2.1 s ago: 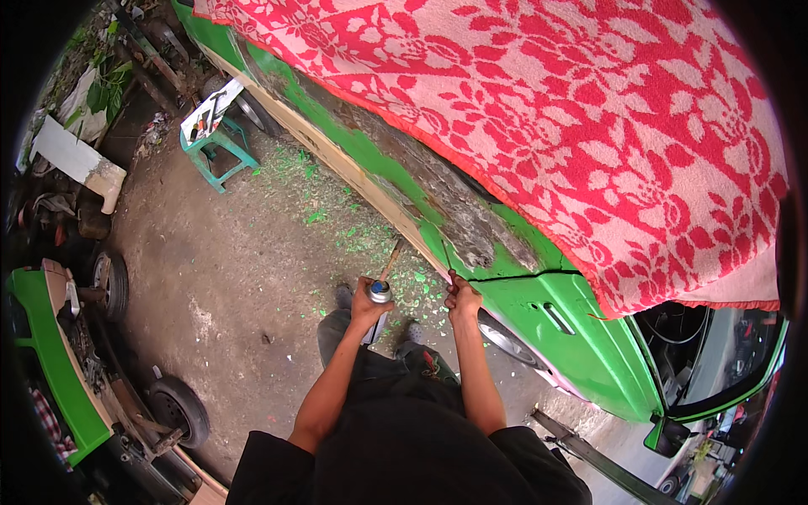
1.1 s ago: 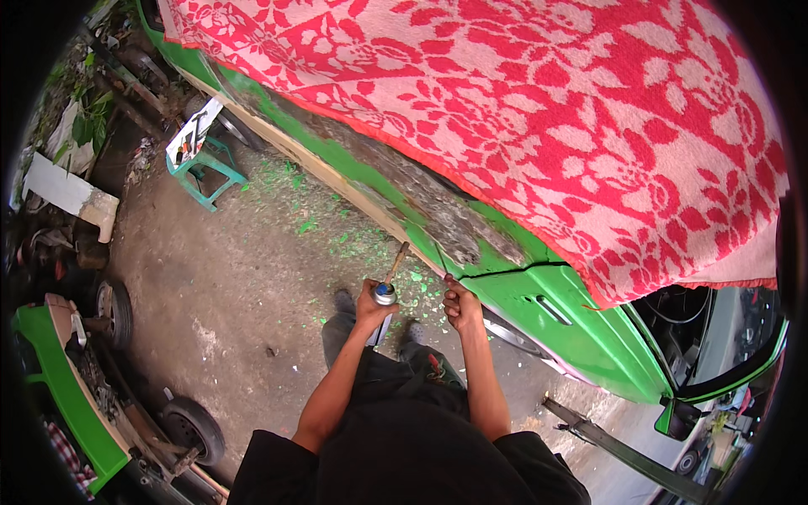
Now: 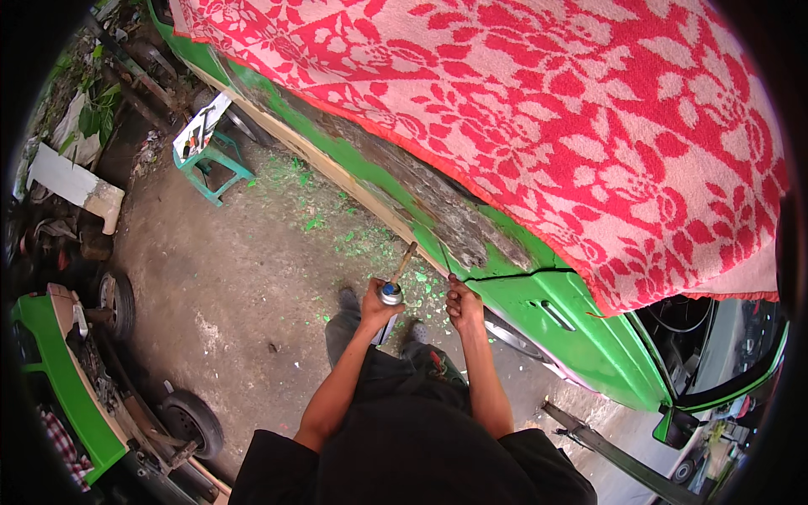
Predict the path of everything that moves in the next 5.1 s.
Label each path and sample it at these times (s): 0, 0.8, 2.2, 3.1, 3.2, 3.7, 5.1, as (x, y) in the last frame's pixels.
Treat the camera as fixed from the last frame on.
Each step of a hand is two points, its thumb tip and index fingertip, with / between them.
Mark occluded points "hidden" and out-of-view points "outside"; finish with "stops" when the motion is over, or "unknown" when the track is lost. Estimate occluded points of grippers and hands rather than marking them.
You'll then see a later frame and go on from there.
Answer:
gas canister blowtorch: (390, 295) (388, 295) (386, 294) (382, 298) (383, 298) (365, 313) (348, 281)
thin red-handled scraper: (451, 273) (452, 275) (448, 271) (451, 274) (449, 275) (450, 300) (447, 281)
left hand: (404, 305)/(384, 287) (401, 303)/(381, 286) (400, 303)/(382, 284) (396, 309)/(378, 289) (397, 308)/(381, 290) (382, 322)/(362, 303) (362, 291)/(348, 270)
right hand: (453, 284)/(452, 278) (454, 287)/(454, 281) (451, 282)/(449, 275) (455, 286)/(453, 282) (453, 287)/(450, 285) (431, 299)/(431, 301) (427, 264)/(424, 265)

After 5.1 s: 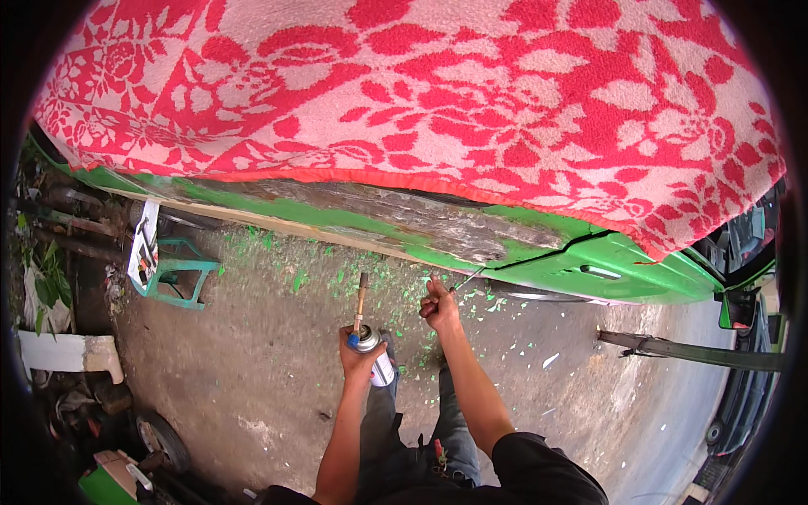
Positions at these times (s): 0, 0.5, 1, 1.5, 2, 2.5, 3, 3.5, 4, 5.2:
gas canister blowtorch: (366, 341) (369, 340) (362, 341) (363, 350) (395, 357) (428, 359) (398, 356) (379, 312) (382, 309) (377, 306)
thin red-handled scraper: (462, 283) (461, 273) (462, 275) (471, 329) (482, 320) (493, 297) (453, 286) (410, 269) (407, 268) (396, 264)
left hand: (386, 344)/(360, 330) (391, 345)/(365, 331) (380, 347)/(356, 334) (385, 358)/(360, 337) (418, 366)/(390, 344) (452, 358)/(420, 350) (423, 349)/(397, 345) (398, 313)/(370, 305) (402, 318)/(390, 311) (392, 313)/(380, 310)
right hand: (434, 276)/(431, 278) (436, 253)/(435, 254) (445, 255)/(441, 264) (452, 329)/(455, 334) (489, 339)/(483, 329) (507, 315)/(503, 305) (465, 300)/(467, 291) (421, 278)/(418, 277) (412, 280)/(410, 276) (401, 276)/(397, 277)

